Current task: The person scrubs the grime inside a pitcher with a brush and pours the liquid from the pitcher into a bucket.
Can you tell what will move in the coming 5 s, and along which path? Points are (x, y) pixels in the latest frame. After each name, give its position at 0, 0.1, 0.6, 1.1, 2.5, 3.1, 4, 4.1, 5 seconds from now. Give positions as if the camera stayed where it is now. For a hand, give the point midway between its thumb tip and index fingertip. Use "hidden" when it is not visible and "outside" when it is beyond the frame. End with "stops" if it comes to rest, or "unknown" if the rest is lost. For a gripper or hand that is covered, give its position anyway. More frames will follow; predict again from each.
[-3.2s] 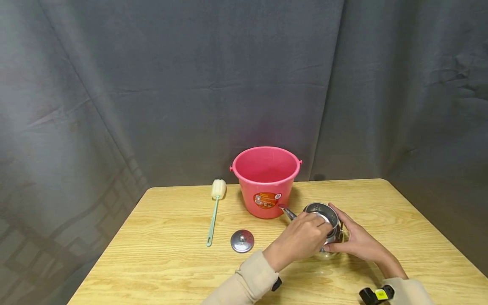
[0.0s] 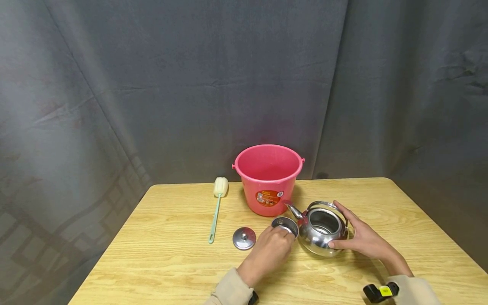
round metal tea strainer: (285, 228) (284, 229) (280, 231) (279, 233) (277, 237) stops
left hand: (293, 244) (292, 244) (288, 246) (287, 248) (262, 226) (220, 224) (215, 230) (214, 229) (209, 213)

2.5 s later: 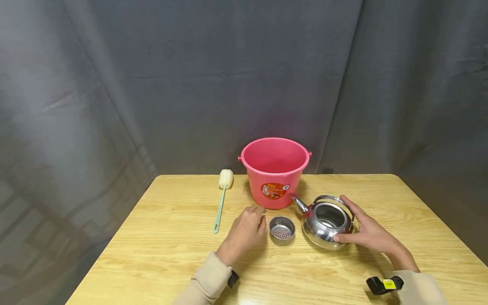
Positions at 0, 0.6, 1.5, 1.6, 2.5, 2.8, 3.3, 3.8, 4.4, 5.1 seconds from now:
sponge brush with green handle: (222, 200) (222, 200) (222, 200) (222, 200) (219, 194) (217, 194) (213, 193) (205, 194) (198, 201) (200, 208)
left hand: (267, 218) (225, 215) (220, 222) (219, 220) (214, 205) (212, 203) (208, 203) (199, 204) (189, 213) (187, 223)

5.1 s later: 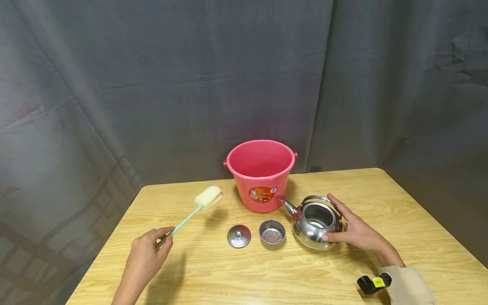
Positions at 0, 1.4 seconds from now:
sponge brush with green handle: (185, 220) (227, 228)
left hand: (173, 236) (208, 246)

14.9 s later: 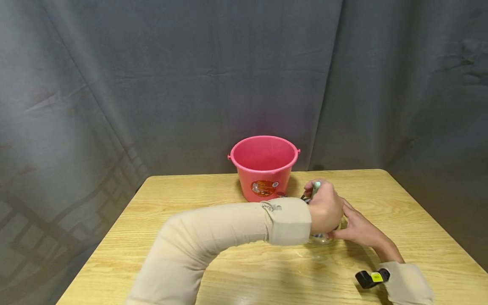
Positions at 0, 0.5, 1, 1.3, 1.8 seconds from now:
sponge brush with green handle: hidden hidden (307, 193) (302, 192) (306, 203)

